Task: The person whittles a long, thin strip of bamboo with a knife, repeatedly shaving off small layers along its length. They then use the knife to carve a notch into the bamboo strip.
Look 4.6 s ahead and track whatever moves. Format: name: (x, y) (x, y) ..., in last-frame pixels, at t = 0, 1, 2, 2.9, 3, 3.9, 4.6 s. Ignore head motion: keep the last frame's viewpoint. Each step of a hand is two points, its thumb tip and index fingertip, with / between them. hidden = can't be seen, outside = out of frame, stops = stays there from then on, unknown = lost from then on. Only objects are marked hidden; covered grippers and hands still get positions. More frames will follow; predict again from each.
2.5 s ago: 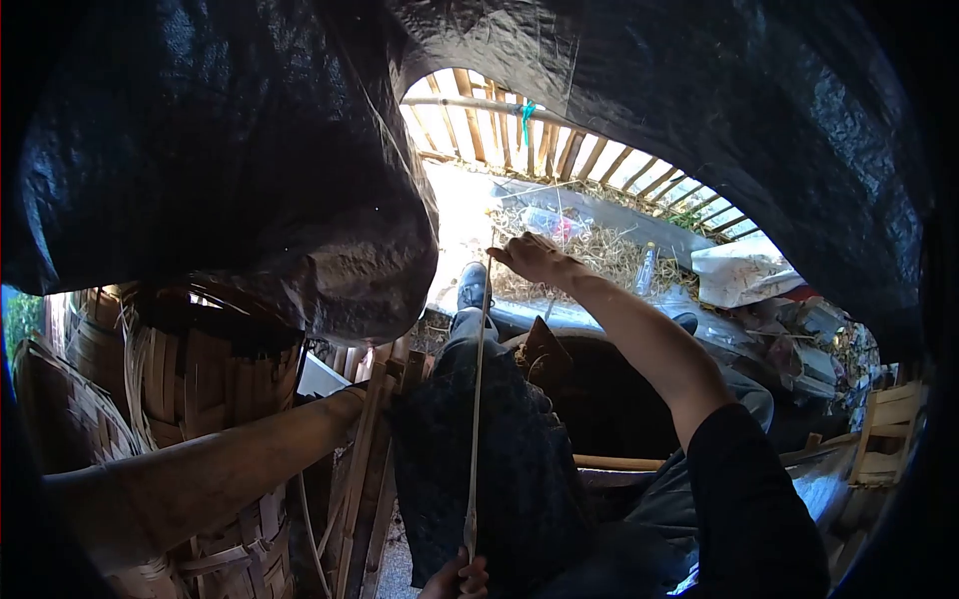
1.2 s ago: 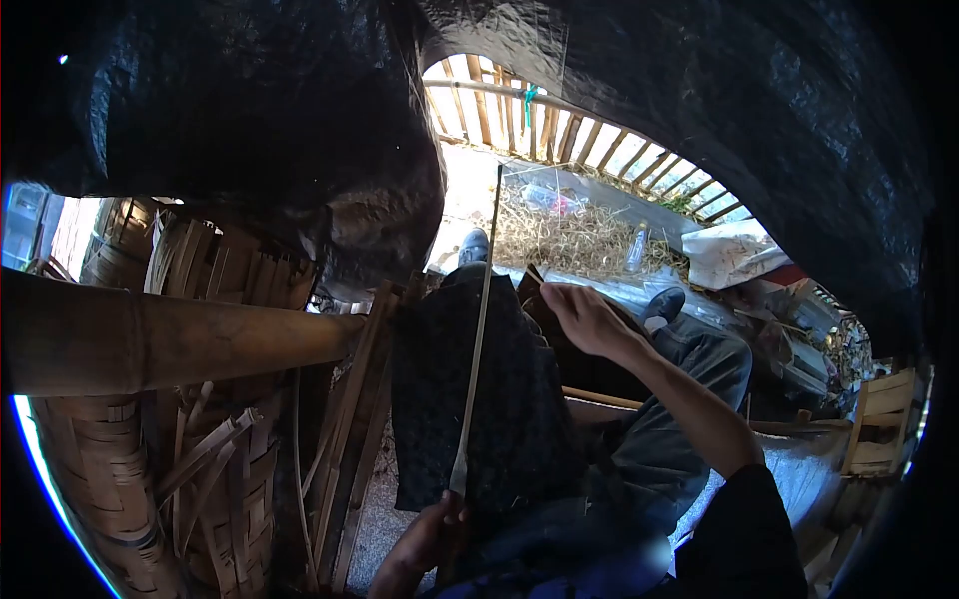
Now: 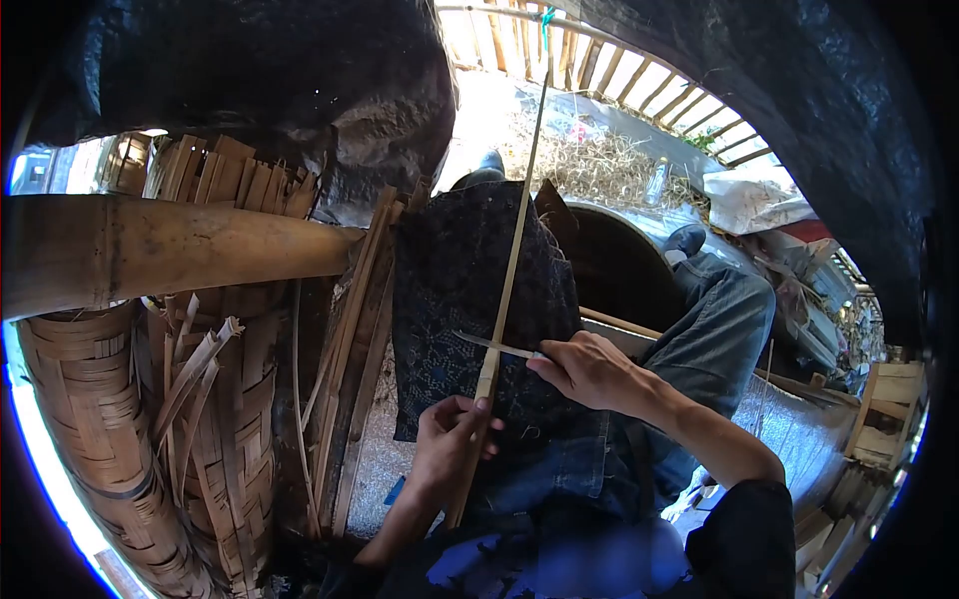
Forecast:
long thin bamboo strip: (503, 307) (488, 289) (494, 300) (492, 292) (496, 285) (508, 290) (489, 277)
small knife with blue handle: (517, 352) (536, 217) (510, 314) (527, 268) (521, 305) (521, 296) (510, 236)
left hand: (483, 399)/(484, 414) (478, 401)/(480, 418) (476, 379)/(495, 405) (464, 378)/(493, 406) (463, 376)/(494, 403) (482, 380)/(494, 400) (464, 375)/(490, 403)
right hand: (529, 364)/(561, 370) (540, 221)/(561, 251) (512, 328)/(554, 349) (547, 281)/(571, 299) (536, 317)/(571, 329) (529, 309)/(562, 329) (535, 247)/(554, 276)

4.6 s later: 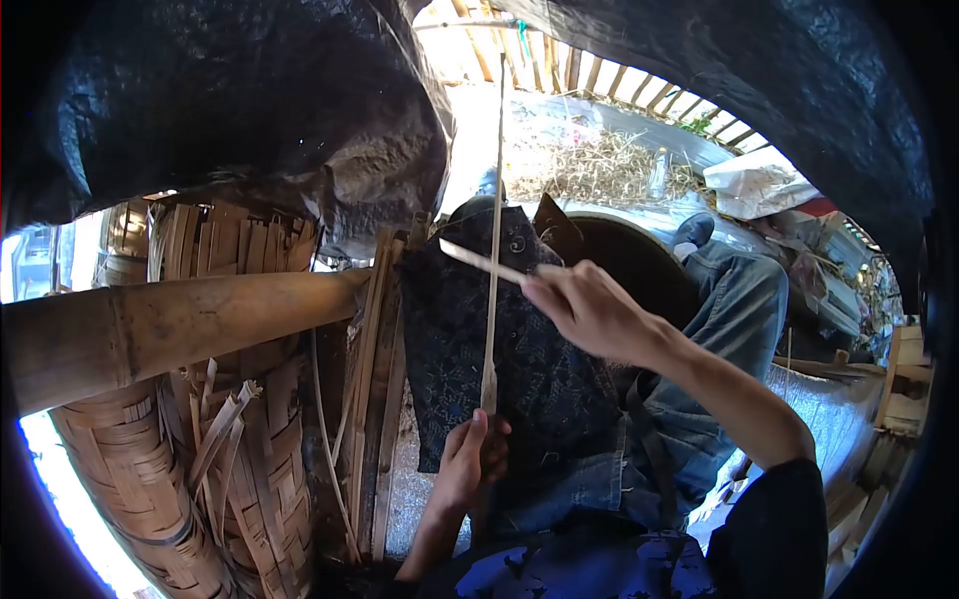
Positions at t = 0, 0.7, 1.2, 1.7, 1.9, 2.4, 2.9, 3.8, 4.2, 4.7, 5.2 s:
long thin bamboo strip: (491, 311) (483, 311) (480, 309) (494, 314) (490, 318) (494, 323) (495, 320) (501, 326) (500, 331) (496, 329) (489, 344)
small knife with blue handle: (505, 273) (498, 343) (495, 340) (508, 252) (509, 313) (515, 327) (516, 350) (513, 325) (514, 290) (520, 312) (517, 312)
left hand: (477, 409)/(505, 433) (466, 402)/(497, 433) (464, 401)/(493, 435) (473, 414)/(499, 445) (469, 410)/(495, 440) (476, 413)/(500, 445) (477, 414)/(500, 446) (484, 421)/(506, 451) (484, 429)/(505, 461) (470, 430)/(495, 464) (470, 443)/(493, 474)
right hand: (531, 281)/(554, 305) (512, 358)/(552, 357) (504, 355)/(547, 356) (519, 272)/(547, 289) (522, 327)/(554, 337) (529, 342)/(573, 358) (527, 359)/(577, 375) (524, 340)/(569, 359) (531, 306)/(557, 317) (535, 335)/(565, 338) (532, 324)/(569, 334)

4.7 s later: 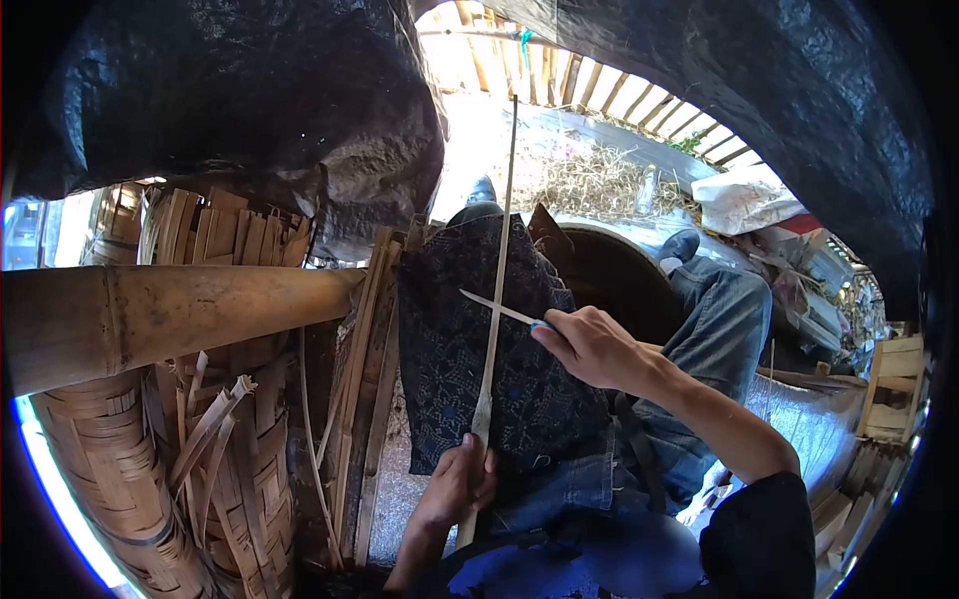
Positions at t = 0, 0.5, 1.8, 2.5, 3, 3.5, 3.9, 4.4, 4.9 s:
long thin bamboo strip: (493, 332) (485, 346) (470, 409) (494, 343) (491, 356) (483, 390) (497, 366) (497, 341) (489, 373)
small knife with blue handle: (518, 316) (515, 317) (568, 169) (517, 317) (510, 311) (515, 234) (591, 213) (519, 323) (507, 293)
left hand: (466, 432)/(490, 466) (465, 444)/(488, 476) (452, 552)/(466, 556) (484, 423)/(502, 451) (484, 439)/(499, 464) (482, 524)/(479, 531) (467, 466)/(477, 497) (469, 433)/(473, 462) (464, 468)/(459, 499)
right hand: (534, 339)/(561, 343) (529, 328)/(564, 339) (568, 174)/(570, 175) (529, 327)/(566, 341) (521, 320)/(557, 335) (532, 251)/(543, 254) (600, 209)/(608, 219) (535, 339)/(557, 340) (521, 306)/(553, 321)

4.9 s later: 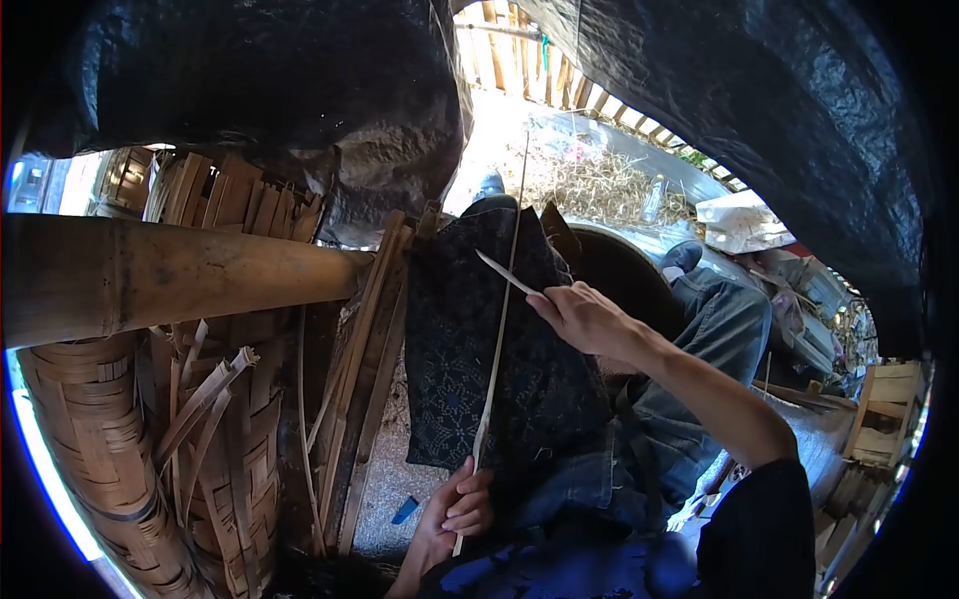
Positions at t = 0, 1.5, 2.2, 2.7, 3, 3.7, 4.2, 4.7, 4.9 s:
long thin bamboo strip: (496, 362) (488, 380) (498, 370) (514, 332) (511, 334) (504, 358) (493, 351) (514, 347) (513, 338)
small knife with blue handle: (518, 285) (540, 172) (541, 249) (539, 326) (531, 323) (534, 233) (559, 252) (538, 283) (552, 257)
left hand: (464, 458)/(458, 488) (436, 527)/(434, 544) (450, 491)/(445, 519) (484, 404)/(485, 433) (486, 404)/(491, 437) (470, 452)/(469, 485) (459, 450)/(461, 482) (486, 415)/(487, 448) (482, 414)/(485, 446)
right hand: (533, 298)/(561, 315) (547, 184)/(562, 190) (598, 193)/(598, 208) (558, 340)/(581, 350) (543, 339)/(572, 348) (547, 249)/(568, 266) (570, 258)/(576, 269) (551, 301)/(571, 310) (556, 288)/(567, 285)

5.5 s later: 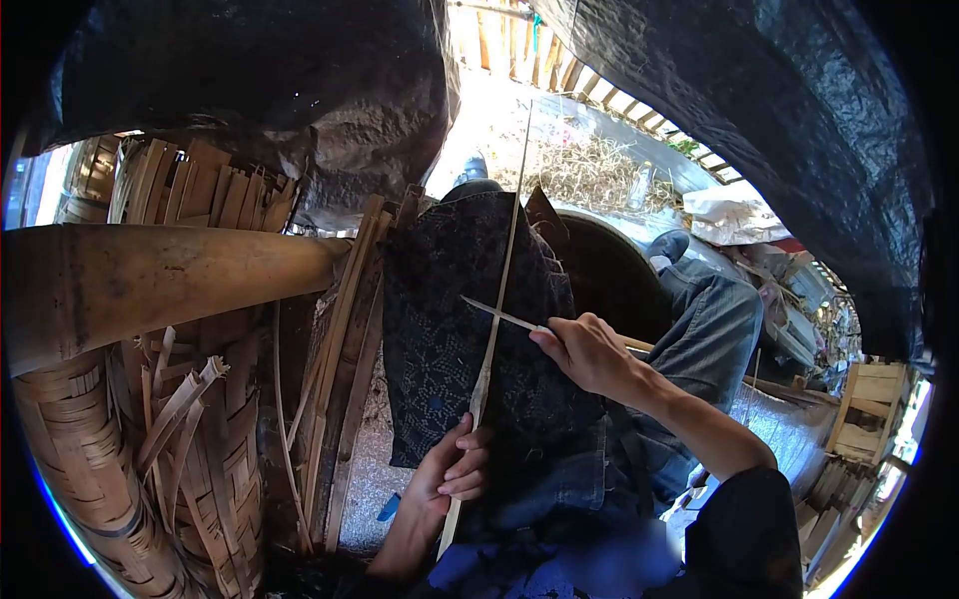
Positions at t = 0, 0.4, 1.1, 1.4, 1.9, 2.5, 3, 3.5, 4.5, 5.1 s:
long thin bamboo strip: (491, 337) (495, 331) (490, 346) (491, 349) (498, 304) (492, 310) (492, 310) (493, 310) (500, 308) (511, 312)
small knife with blue handle: (520, 322) (513, 305) (521, 256) (545, 194) (517, 309) (518, 268) (511, 333) (510, 334) (508, 302) (518, 293)
left hand: (460, 417)/(456, 445) (462, 419)/(460, 448) (457, 437)/(453, 467) (451, 458)/(448, 489) (468, 376)/(466, 405) (465, 380)/(463, 408) (464, 375)/(461, 404) (464, 378)/(461, 408) (472, 378)/(468, 408) (477, 381)/(474, 411)
right hand: (532, 336)/(565, 348) (523, 319)/(557, 331) (538, 271)/(561, 292) (546, 199)/(560, 230) (537, 322)/(560, 342) (539, 303)/(550, 300) (531, 350)/(566, 365) (533, 342)/(561, 365) (527, 323)/(550, 340) (528, 329)/(555, 342)

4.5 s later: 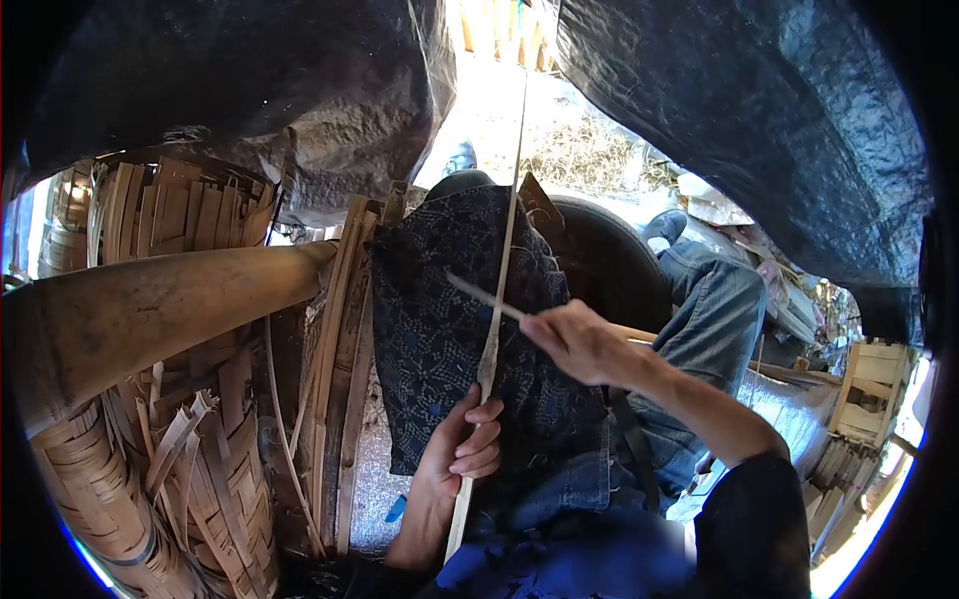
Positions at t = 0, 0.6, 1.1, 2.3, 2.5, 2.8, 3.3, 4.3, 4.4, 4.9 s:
long thin bamboo strip: (496, 314) (508, 318) (494, 318) (468, 370) (497, 363) (507, 344) (508, 354) (508, 342) (505, 348) (483, 325)
small knife with blue handle: (503, 307) (514, 297) (517, 295) (606, 130) (590, 182) (531, 340) (529, 361) (520, 247) (519, 222) (563, 132)
left hand: (470, 388)/(468, 421) (475, 391)/(475, 423) (469, 391)/(464, 425) (426, 510)/(435, 542) (459, 452)/(476, 485) (469, 435)/(496, 455) (492, 433)/(504, 440) (492, 438)/(503, 446) (490, 441)/(502, 451) (475, 434)/(489, 456)
right hand: (525, 331)/(549, 343) (526, 336)/(554, 344) (536, 312)/(570, 328) (602, 123)/(597, 161) (566, 213)/(580, 244) (560, 363)/(576, 368) (548, 380)/(573, 382) (544, 274)/(550, 273) (539, 244)/(553, 255) (570, 137)/(568, 179)

